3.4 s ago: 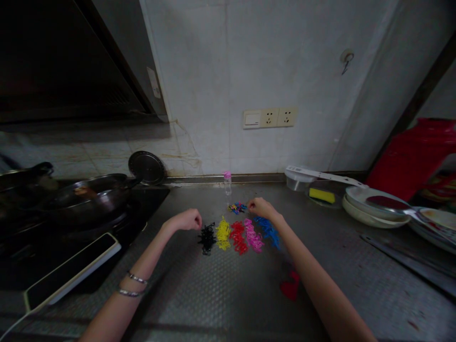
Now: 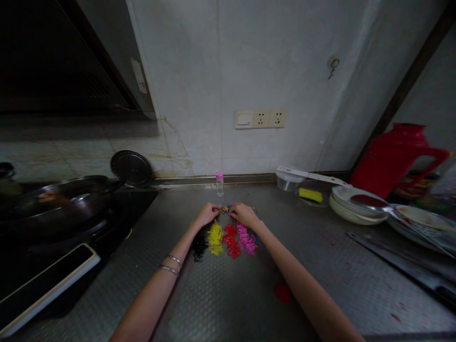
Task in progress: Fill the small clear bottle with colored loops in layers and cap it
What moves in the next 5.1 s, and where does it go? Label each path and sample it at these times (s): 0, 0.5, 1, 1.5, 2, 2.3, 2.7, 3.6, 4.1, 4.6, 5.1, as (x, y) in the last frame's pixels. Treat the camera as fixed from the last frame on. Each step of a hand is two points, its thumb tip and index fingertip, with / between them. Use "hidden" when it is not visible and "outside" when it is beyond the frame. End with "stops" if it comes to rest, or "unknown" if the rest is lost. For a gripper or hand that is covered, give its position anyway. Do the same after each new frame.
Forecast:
small yellow rubber loop: (221, 210) (220, 210) (218, 211) (213, 222) hidden hidden hidden hidden hidden hidden hidden
small black rubber loop: hidden hidden hidden hidden (236, 211) (218, 213) (202, 233) hidden hidden hidden hidden
left hand: (218, 212)/(221, 211) (218, 213)/(221, 212) (215, 212)/(218, 213) (210, 222)/(211, 224) (209, 214)/(211, 216) (207, 207)/(208, 210) (208, 207)/(210, 209) (215, 212)/(218, 212) stops
right hand: (231, 214)/(230, 214) (237, 210)/(234, 212) (260, 213)/(255, 215) unknown

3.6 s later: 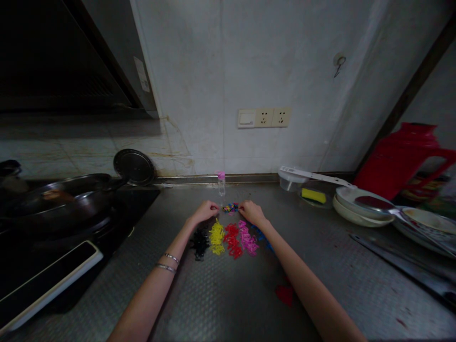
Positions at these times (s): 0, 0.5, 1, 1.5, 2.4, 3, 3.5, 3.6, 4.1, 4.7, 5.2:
small black rubber loop: hidden hidden hidden (244, 210) (247, 210) (244, 208) (202, 225) (198, 233) hidden hidden hidden
left hand: (217, 211)/(220, 212) (215, 211)/(219, 212) (215, 211)/(218, 212) (216, 211)/(218, 213) (244, 211)/(247, 210) (241, 208)/(243, 209) (199, 226)/(202, 229) (196, 232)/(199, 234) (202, 224)/(204, 225) (222, 211)/(225, 209) (223, 207)/(225, 207)
right hand: (241, 209)/(240, 211) (241, 210)/(240, 211) (243, 210)/(241, 211) (258, 211)/(255, 212) (262, 207)/(259, 208) (261, 206)/(258, 207) (243, 210)/(241, 211) (238, 213)/(236, 213) (234, 214)/(233, 216) (247, 219)/(242, 218) (248, 212)/(243, 214)

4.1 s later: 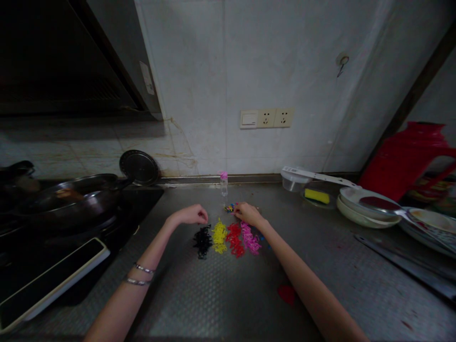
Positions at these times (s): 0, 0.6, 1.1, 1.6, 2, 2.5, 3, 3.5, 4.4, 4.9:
small pink rubber loop: hidden hidden hidden hidden hidden hidden hidden hidden (239, 208) (249, 220)
left hand: (205, 223)/(207, 225) (225, 211)/(228, 208) (226, 207)/(228, 207) (228, 207)/(229, 207) (238, 221)/(241, 222) (232, 213)/(235, 214) (215, 208)/(217, 209) stops
right hand: (237, 214)/(236, 215) (249, 219)/(245, 217) (250, 211)/(245, 213) (250, 209)/(245, 211) (250, 209)/(246, 211) (250, 210)/(246, 211) (245, 222)/(241, 223) (248, 218)/(243, 220) (241, 211)/(240, 213) (251, 223)/(249, 224)

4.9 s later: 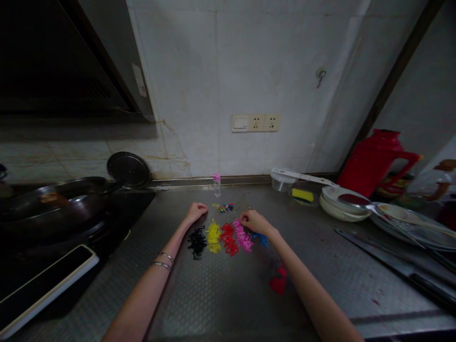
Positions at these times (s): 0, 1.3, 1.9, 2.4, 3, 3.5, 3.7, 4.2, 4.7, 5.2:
small yellow rubber loop: (215, 205) (211, 212) (213, 226) (213, 224) hidden hidden hidden hidden hidden hidden
small black rubber loop: hidden hidden hidden hidden (231, 206) (209, 226) (198, 238) hidden hidden hidden
left hand: (207, 210)/(209, 210) (208, 215)/(211, 216) (211, 229)/(214, 231) (212, 230)/(215, 232) (209, 224)/(211, 227) (195, 215)/(197, 216) (195, 216)/(197, 217) (210, 215)/(212, 216) (220, 207)/(221, 208) (215, 210)/(215, 211)
right hand: (244, 222)/(242, 224) (245, 222)/(242, 223) (244, 222)/(242, 224) (238, 214)/(236, 212) (236, 209)/(235, 210) (216, 228)/(213, 230) (203, 240)/(201, 237) (229, 214)/(227, 215) (235, 212)/(234, 214) (236, 213)/(235, 215)

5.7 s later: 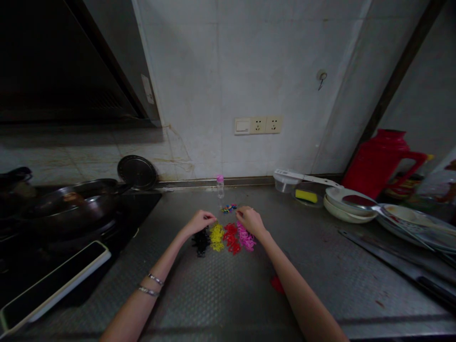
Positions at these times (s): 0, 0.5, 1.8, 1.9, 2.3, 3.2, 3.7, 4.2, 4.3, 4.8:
left hand: (216, 220)/(217, 222) (204, 216)/(206, 218) (203, 216)/(205, 219) (203, 216)/(205, 219) (204, 217)/(206, 220) (206, 214)/(209, 215) (218, 209)/(222, 210) (217, 208)/(218, 210) stops
right hand: (238, 212)/(237, 215) (236, 212)/(235, 212) (230, 212)/(229, 210) (231, 212)/(230, 210) (232, 210)/(231, 209) (227, 223)/(222, 221) (236, 217)/(231, 215) (237, 218)/(233, 216) (237, 218)/(233, 217) (234, 219)/(231, 211)

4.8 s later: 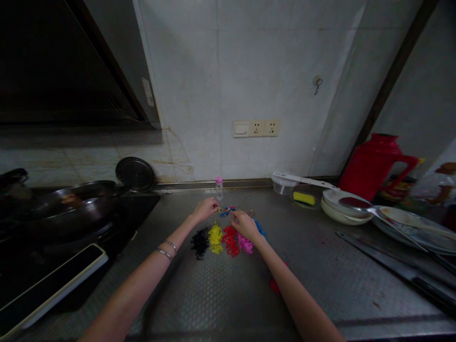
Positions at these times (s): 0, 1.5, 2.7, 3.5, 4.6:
small yellow rubber loop: (219, 211) (217, 220) hidden hidden hidden
small brown rubber loop: hidden (237, 215) (228, 217) (231, 219) (205, 227)
left hand: (217, 208)/(219, 209) (215, 219)/(218, 220) (226, 217)/(229, 216) (212, 220)/(213, 221) (198, 217)/(200, 217)
right hand: (233, 221)/(230, 213) (238, 216)/(237, 217) (230, 219)/(227, 219) (232, 221)/(230, 221) (208, 230)/(204, 229)

